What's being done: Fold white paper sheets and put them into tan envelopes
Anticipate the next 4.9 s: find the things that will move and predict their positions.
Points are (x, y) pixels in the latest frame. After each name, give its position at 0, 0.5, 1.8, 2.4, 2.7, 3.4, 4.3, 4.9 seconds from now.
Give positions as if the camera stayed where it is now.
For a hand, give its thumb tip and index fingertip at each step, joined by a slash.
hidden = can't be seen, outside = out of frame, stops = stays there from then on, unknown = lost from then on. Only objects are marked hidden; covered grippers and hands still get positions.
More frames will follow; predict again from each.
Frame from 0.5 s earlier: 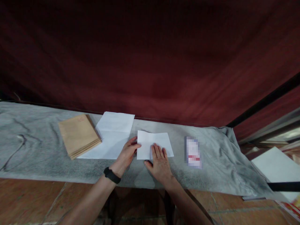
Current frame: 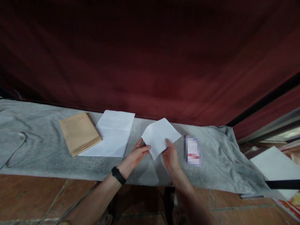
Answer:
folded white paper sheet: (160, 137) (151, 143) stops
left hand: (150, 146)/(149, 138) (136, 144)/(135, 130) (147, 143)/(146, 135) (145, 145)/(144, 134) (148, 146)/(147, 137) (148, 146)/(146, 136) (145, 148)/(144, 138) (149, 145)/(147, 136)
right hand: (169, 140)/(164, 135) (167, 148)/(170, 140) (156, 143)/(159, 135) (159, 142)/(163, 135) (153, 145)/(155, 136) (161, 145)/(166, 137) (159, 150)/(163, 141) (161, 145)/(164, 137)

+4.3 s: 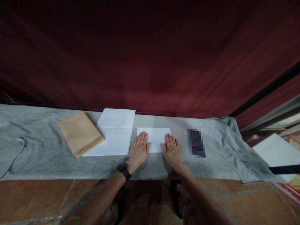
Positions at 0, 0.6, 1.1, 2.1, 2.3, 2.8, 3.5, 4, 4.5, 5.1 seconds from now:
left hand: (149, 144)/(147, 134) (152, 141)/(150, 132) (153, 138)/(153, 130) (150, 142)/(146, 132) (154, 149)/(155, 138) (152, 149)/(150, 137) (148, 146)/(144, 136) (155, 147)/(157, 137) (151, 141)/(149, 132) (148, 140)/(144, 132)
right hand: (163, 145)/(167, 136) (165, 140)/(167, 132) (155, 136)/(156, 130) (165, 140)/(171, 132) (156, 146)/(158, 136) (160, 149)/(164, 138) (168, 147)/(172, 139) (155, 144)/(156, 135) (156, 141)/(159, 132) (165, 140)/(170, 133)

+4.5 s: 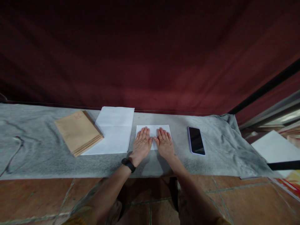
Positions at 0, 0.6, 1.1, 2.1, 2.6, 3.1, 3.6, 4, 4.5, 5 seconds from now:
left hand: (150, 139)/(148, 130) (147, 138)/(143, 130) (154, 137)/(154, 129) (146, 138)/(143, 129) (147, 139)/(144, 129) (151, 142)/(150, 133) (156, 147)/(156, 138) (155, 148)/(156, 138) (153, 147)/(152, 137) (146, 142)/(143, 133)
right hand: (156, 139)/(158, 130) (165, 138)/(169, 130) (156, 133)/(157, 127) (168, 138)/(172, 130) (170, 139)/(171, 136) (170, 140)/(171, 138) (160, 140)/(161, 132) (155, 145)/(156, 136) (159, 144)/(162, 134) (164, 143)/(168, 134)

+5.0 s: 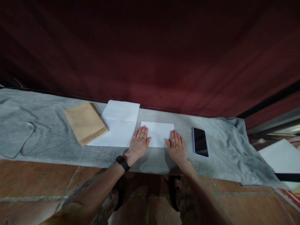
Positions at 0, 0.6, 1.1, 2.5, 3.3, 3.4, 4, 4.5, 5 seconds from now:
left hand: (149, 138)/(147, 129) (157, 139)/(158, 130) (156, 138)/(154, 128) (155, 137)/(153, 128) (154, 139)/(156, 130) (154, 138)/(155, 129) (155, 137)/(151, 127) (152, 137)/(149, 127) (154, 146)/(157, 134)
right hand: (167, 141)/(172, 132) (160, 138)/(162, 129) (160, 139)/(163, 131) (174, 139)/(175, 134) (156, 138)/(157, 130) (156, 138)/(158, 130) (163, 139)/(168, 130) (167, 140)/(173, 131) (155, 147)/(158, 135)

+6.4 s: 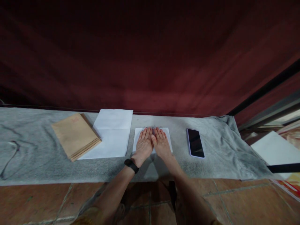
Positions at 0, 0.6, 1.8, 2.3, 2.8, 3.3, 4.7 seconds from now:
left hand: (152, 140)/(152, 131) (148, 137)/(146, 129) (149, 144)/(147, 134) (147, 145)/(143, 135) (148, 145)/(144, 135) (148, 145)/(144, 135) (151, 146)/(147, 135)
right hand: (153, 137)/(154, 130) (157, 136)/(161, 129) (156, 146)/(159, 135) (164, 146)/(168, 136) (162, 145)/(166, 134) (154, 152)/(156, 141) (164, 146)/(168, 137)

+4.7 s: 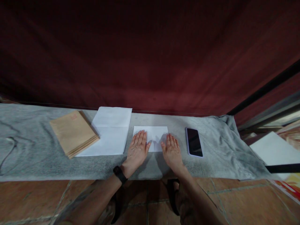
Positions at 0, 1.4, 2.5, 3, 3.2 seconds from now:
left hand: (149, 144)/(146, 133) (147, 136)/(142, 128) (148, 147)/(143, 137) stops
right hand: (162, 144)/(167, 136) (158, 136)/(163, 128) (167, 143)/(171, 134) (166, 147)/(169, 138) (159, 150)/(162, 140)

